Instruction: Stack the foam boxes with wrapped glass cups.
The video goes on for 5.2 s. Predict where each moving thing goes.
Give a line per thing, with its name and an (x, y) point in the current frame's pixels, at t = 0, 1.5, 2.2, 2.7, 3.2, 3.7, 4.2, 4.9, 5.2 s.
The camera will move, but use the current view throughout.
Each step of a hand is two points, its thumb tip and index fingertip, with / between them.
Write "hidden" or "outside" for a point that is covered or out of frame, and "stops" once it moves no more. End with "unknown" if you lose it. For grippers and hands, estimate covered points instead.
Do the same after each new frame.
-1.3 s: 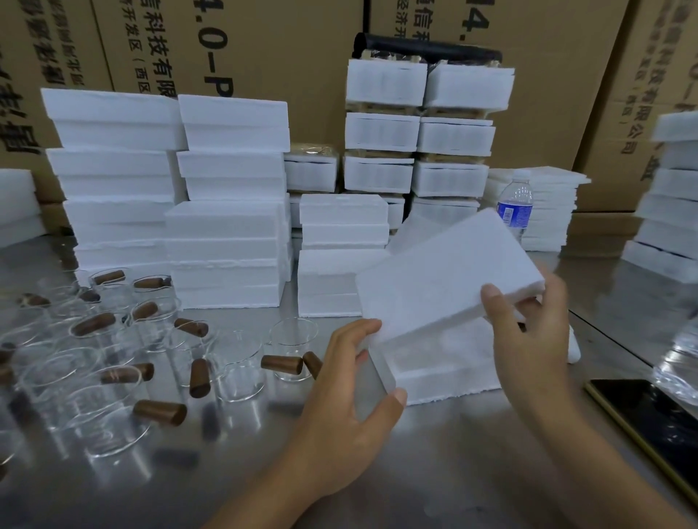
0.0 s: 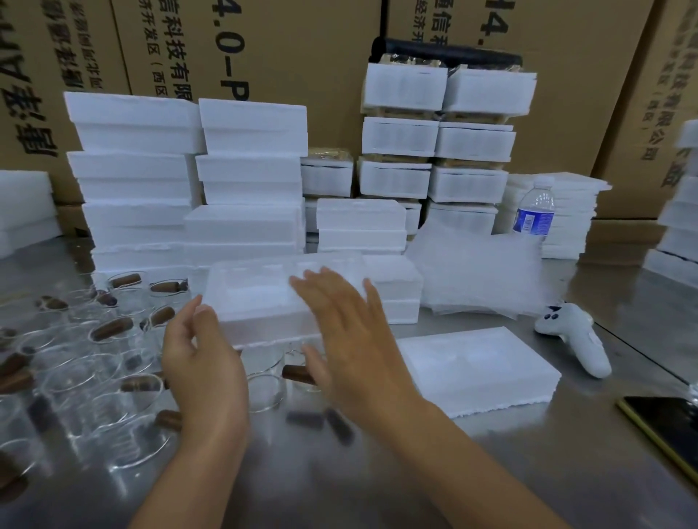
glass cup with wooden handle: (300, 365) (394, 276) (390, 308) (389, 318) (360, 305) (362, 302) (361, 303) (319, 278) (309, 280)
bubble wrap sheet: hidden hidden hidden hidden (476, 264) (476, 264) (475, 262) (394, 274) (379, 354)
left hand: (200, 309)/(204, 288) (166, 329)/(180, 326) (356, 320)/(327, 270) (409, 333)/(382, 298) (371, 318)/(353, 293) (369, 326)/(359, 292) (367, 327)/(360, 293) (299, 291)/(335, 266) (282, 292)/(326, 262)
right hand: (312, 355)/(296, 276) (431, 301)/(411, 307) (447, 297)/(421, 306) (435, 306)/(416, 313) (467, 264)/(464, 256) (477, 283)/(486, 269) (499, 286)/(489, 284) (435, 321)/(432, 328) (402, 391)/(390, 392)

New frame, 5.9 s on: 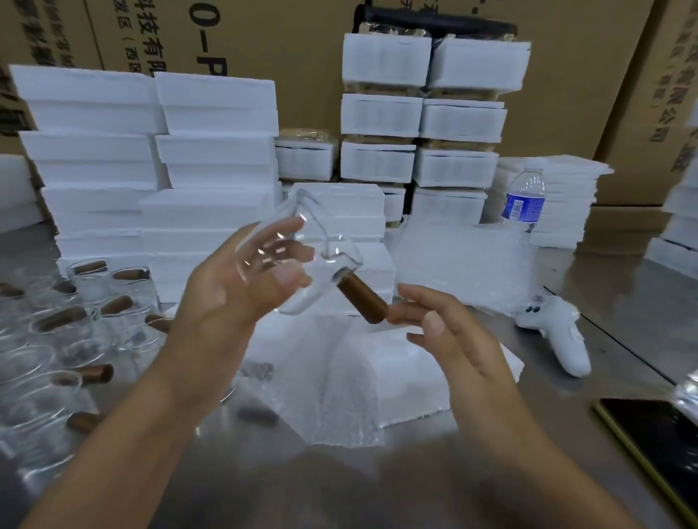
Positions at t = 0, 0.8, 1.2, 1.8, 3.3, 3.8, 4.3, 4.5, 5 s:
glass cup with wooden handle: (292, 253) (427, 273) (426, 274) (418, 276) hidden hidden (368, 296) (303, 296) (304, 306)
bubble wrap sheet: (316, 382) (307, 366) (315, 370) (323, 347) (419, 313) (422, 346) (424, 330) (370, 276) (350, 268)
left hand: (301, 278)/(310, 224) (368, 339)/(352, 343) (348, 326)/(357, 339) (339, 330)/(352, 314) (512, 408)/(536, 393) (391, 250)/(377, 230) (367, 262)/(386, 268) (287, 263)/(315, 247) (264, 271)/(309, 264)
right hand: (420, 316)/(390, 289) (433, 306)/(414, 316) (437, 324)/(398, 319) (435, 328)/(397, 326) unknown

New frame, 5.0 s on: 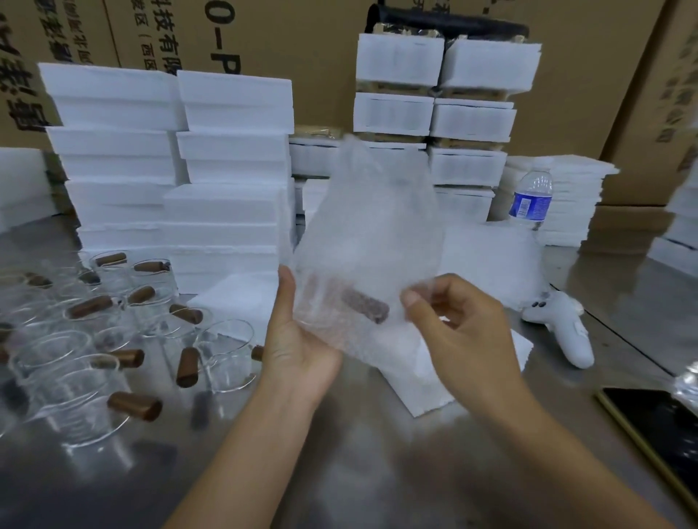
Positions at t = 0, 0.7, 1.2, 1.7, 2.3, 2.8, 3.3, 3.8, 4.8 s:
glass cup with wooden handle: (325, 297) (325, 309) (347, 312) (350, 303) (372, 325) (378, 335) (375, 338) (380, 344) (368, 341)
bubble wrap sheet: (369, 262) (351, 249) (367, 245) (391, 248) (433, 280) (404, 299) (391, 302) (398, 313) (380, 333)
left hand: (290, 263)/(329, 257) (287, 269)/(333, 261) (317, 275)/(336, 281) (384, 319)/(351, 276) (411, 354)/(389, 284) (425, 372)/(388, 315) (421, 364)/(391, 321) (408, 370)/(401, 317) (407, 361)/(376, 328)
right hand: (401, 291)/(403, 303) (365, 302)/(365, 298) (391, 308)/(390, 306) (408, 298)/(408, 303) (428, 302)/(426, 299) (413, 320)/(389, 336) (399, 305)/(395, 298) (385, 332)/(417, 286) (446, 291)/(402, 308)

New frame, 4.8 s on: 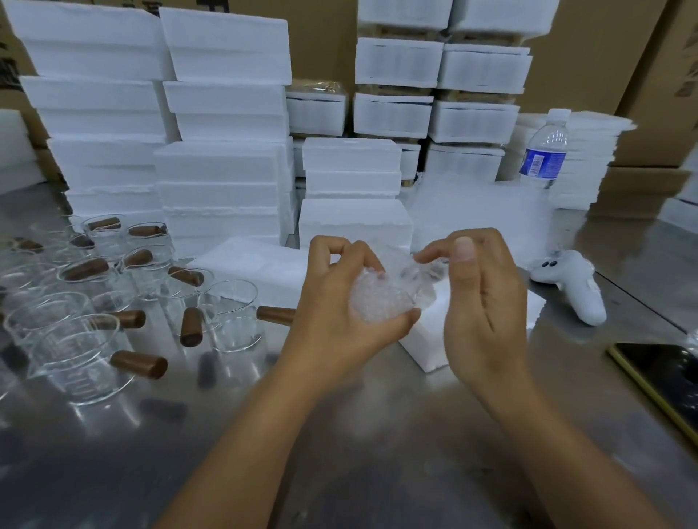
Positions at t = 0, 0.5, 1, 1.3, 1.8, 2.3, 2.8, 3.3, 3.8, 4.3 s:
white foam box lid: (253, 269) (253, 269) (253, 269) (253, 269) (253, 269) (253, 269) (253, 269) (273, 245) (552, 131) (489, 229)
white foam box base: (436, 333) (436, 333) (436, 333) (466, 323) (437, 338) (433, 336) (434, 330) stops
glass cup with wooden handle: (382, 292) (387, 284) (433, 279) (459, 262) (405, 299) stops
bubble wrap sheet: (395, 284) (393, 282) (438, 277) (464, 262) (410, 297) stops
left hand: (420, 316)/(389, 281) (428, 313)/(394, 247) (466, 330)/(379, 225) (453, 342)/(439, 321) (423, 333)/(381, 270) (416, 320)/(384, 266) (322, 260)/(325, 243) (318, 220)/(304, 196) (363, 148)/(402, 138) (355, 245)/(378, 213)
right hand: (467, 236)/(419, 255) (426, 245)/(392, 270) (487, 230)/(486, 260) (534, 228)/(519, 250) (450, 264)/(444, 280) (448, 275)/(455, 271) (496, 280)/(504, 265) (498, 277)/(505, 260) (588, 205)/(546, 198) (551, 206)/(553, 214)

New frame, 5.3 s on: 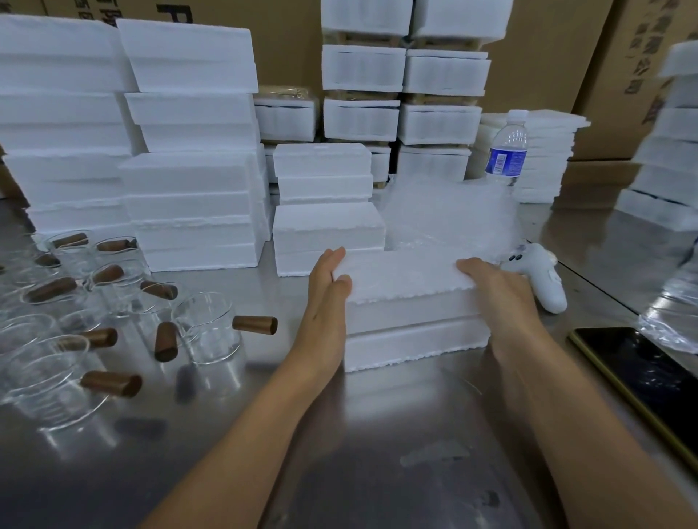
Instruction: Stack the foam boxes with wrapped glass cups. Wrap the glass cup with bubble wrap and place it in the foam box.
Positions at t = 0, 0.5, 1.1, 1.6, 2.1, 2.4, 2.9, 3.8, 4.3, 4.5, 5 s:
white foam box lid: (412, 286) (411, 292) (398, 280) (354, 168) (318, 171) (324, 173) stops
white foam box base: (416, 342) (414, 348) (408, 328) (359, 215) (322, 211) stops
white foam box lid: (323, 160) (323, 160) (323, 160) (323, 160) (323, 160) (323, 160) (299, 117) outside (441, 230) (438, 265) (453, 262)
white foam box base: (325, 190) (325, 190) (325, 190) (325, 190) hidden hidden hidden (384, 44) (454, 296) (447, 319) (444, 327)
left hand: (341, 276)/(344, 241) (346, 286)/(352, 252) (333, 273)/(318, 262) (288, 253)/(304, 239) (329, 296)/(329, 278) (320, 318)/(327, 299) (315, 304)/(321, 288) (328, 282)/(343, 272) (312, 272)/(325, 272) (319, 280)/(337, 265) (370, 289)/(389, 274)
right hand: (457, 255)/(462, 258) (455, 270)/(456, 277) (447, 261)/(445, 273) (401, 154)/(407, 160) (354, 160)/(363, 181) (379, 131)/(391, 144) (341, 149)/(353, 179) (440, 53)/(411, 80) (511, 234)/(498, 233) (493, 255)/(504, 269) (504, 248)/(499, 275)

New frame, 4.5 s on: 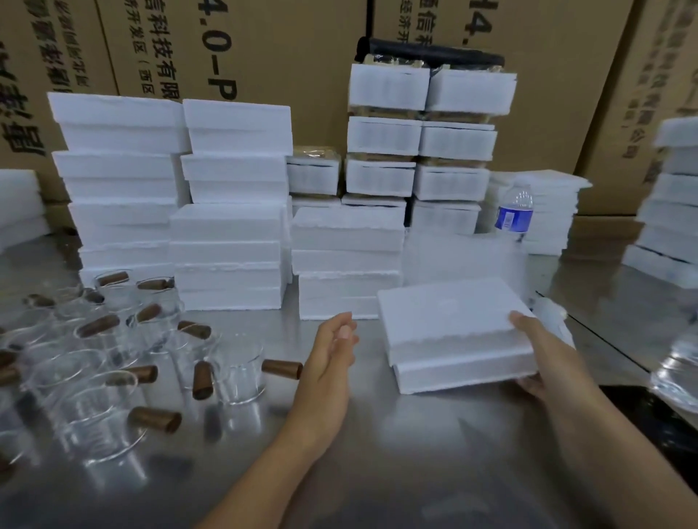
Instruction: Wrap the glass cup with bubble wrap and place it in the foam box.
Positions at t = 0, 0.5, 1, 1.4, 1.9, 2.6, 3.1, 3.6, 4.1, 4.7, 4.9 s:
white foam box lid: (456, 320) (466, 316) (367, 244) (302, 294) (332, 338) stops
white foam box base: (462, 369) (461, 378) (469, 355) stops
glass cup with wooden handle: (238, 370) (238, 370) (238, 370) (238, 370) (261, 347) (300, 310) (342, 325) (336, 322) (339, 321) (342, 320) (343, 316)
left hand: (349, 330)/(362, 315) (396, 342)/(411, 327) (290, 303)/(294, 288) (241, 312)/(245, 302) (238, 313)/(241, 303) (250, 303)/(241, 291) (329, 319)/(345, 307) (318, 319)/(341, 304) (322, 317)/(349, 303) (343, 310)/(349, 299) (339, 309)/(350, 300)
right hand: (505, 311)/(516, 324) (516, 307)/(512, 330) (373, 271)/(419, 233) (280, 320)/(297, 260) (290, 322)/(276, 310) (326, 310)/(317, 318) (434, 285)/(431, 298) (482, 295)/(492, 269) (476, 284)/(478, 281) (439, 278)/(445, 270) (446, 260)/(448, 262)

